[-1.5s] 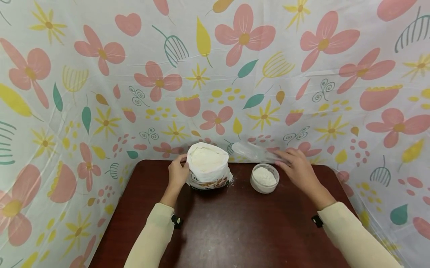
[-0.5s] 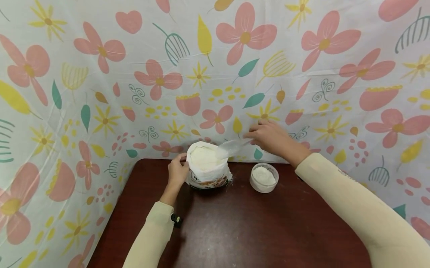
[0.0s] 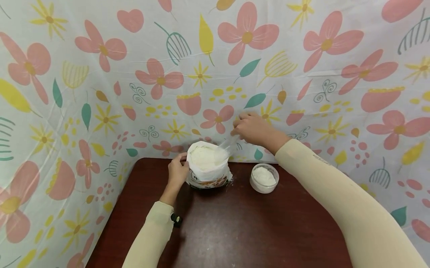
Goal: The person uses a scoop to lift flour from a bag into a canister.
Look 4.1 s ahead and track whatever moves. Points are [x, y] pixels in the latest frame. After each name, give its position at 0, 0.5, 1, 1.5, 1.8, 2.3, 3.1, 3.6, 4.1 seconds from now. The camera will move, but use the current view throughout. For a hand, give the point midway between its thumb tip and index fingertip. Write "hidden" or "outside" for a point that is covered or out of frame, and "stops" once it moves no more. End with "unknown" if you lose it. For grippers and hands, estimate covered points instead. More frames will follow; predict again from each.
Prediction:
clear plastic scoop: [225, 149] [224, 148] [221, 151] [220, 153] stops
right hand: [243, 138] [238, 138] [236, 142] [232, 148] [230, 152] [226, 154] [226, 155] [229, 154] [234, 151]

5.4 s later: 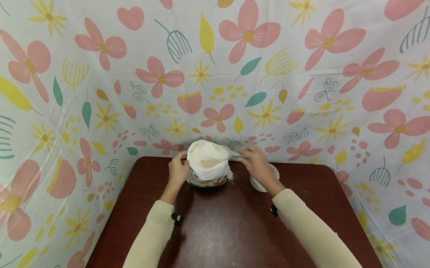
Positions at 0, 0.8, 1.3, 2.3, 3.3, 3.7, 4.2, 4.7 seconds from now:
clear plastic scoop: [223, 154] [224, 154] [230, 152] [262, 159] [283, 171] [286, 171] stops
right hand: [244, 155] [244, 157] [253, 156] [288, 167] [308, 175] [309, 172] [310, 169] [305, 167]

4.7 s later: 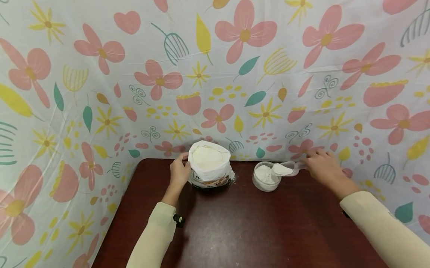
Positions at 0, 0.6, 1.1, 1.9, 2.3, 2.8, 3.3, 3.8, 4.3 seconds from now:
clear plastic scoop: [289, 168] [288, 168] [289, 167] [287, 165] [285, 163] [282, 166] [281, 170] [279, 172] [274, 167]
right hand: [307, 166] [308, 162] [306, 159] [305, 157] [305, 155] [305, 165] [305, 176] [301, 181] [297, 175]

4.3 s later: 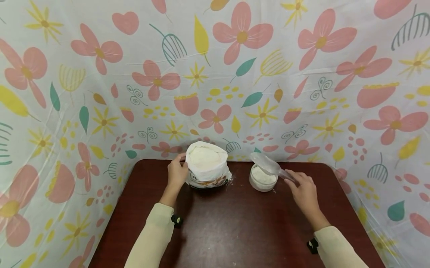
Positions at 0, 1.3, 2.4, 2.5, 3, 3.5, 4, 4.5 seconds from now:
clear plastic scoop: [271, 167] [241, 146] [225, 147] [223, 148] [219, 151] [218, 153] stops
right hand: [293, 175] [267, 145] [239, 139] [237, 137] [228, 138] [225, 139] [226, 142] [229, 145]

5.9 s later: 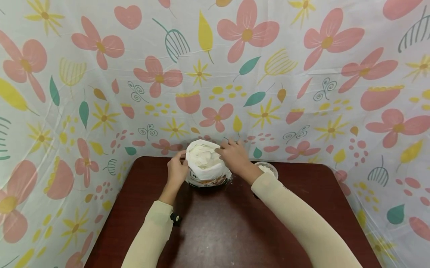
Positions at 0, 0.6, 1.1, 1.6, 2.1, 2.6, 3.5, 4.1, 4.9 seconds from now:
clear plastic scoop: [212, 156] [212, 156] [213, 156] [216, 155] [218, 155] [218, 155] [232, 151] [258, 154] [280, 167]
right hand: [225, 154] [224, 156] [226, 154] [233, 154] [237, 156] [238, 157] [255, 155] [284, 159] [304, 171]

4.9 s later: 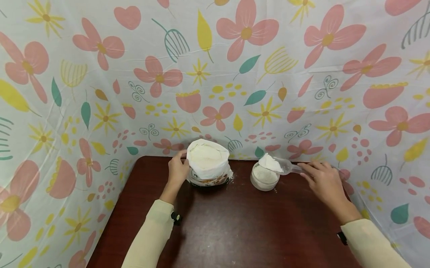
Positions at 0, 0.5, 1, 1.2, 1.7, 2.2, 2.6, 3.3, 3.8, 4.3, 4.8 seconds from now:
right hand: [306, 170] [308, 170] [308, 167] [308, 165] [305, 163] [308, 160] [303, 158] [300, 153] [300, 160] [301, 169] [302, 174]

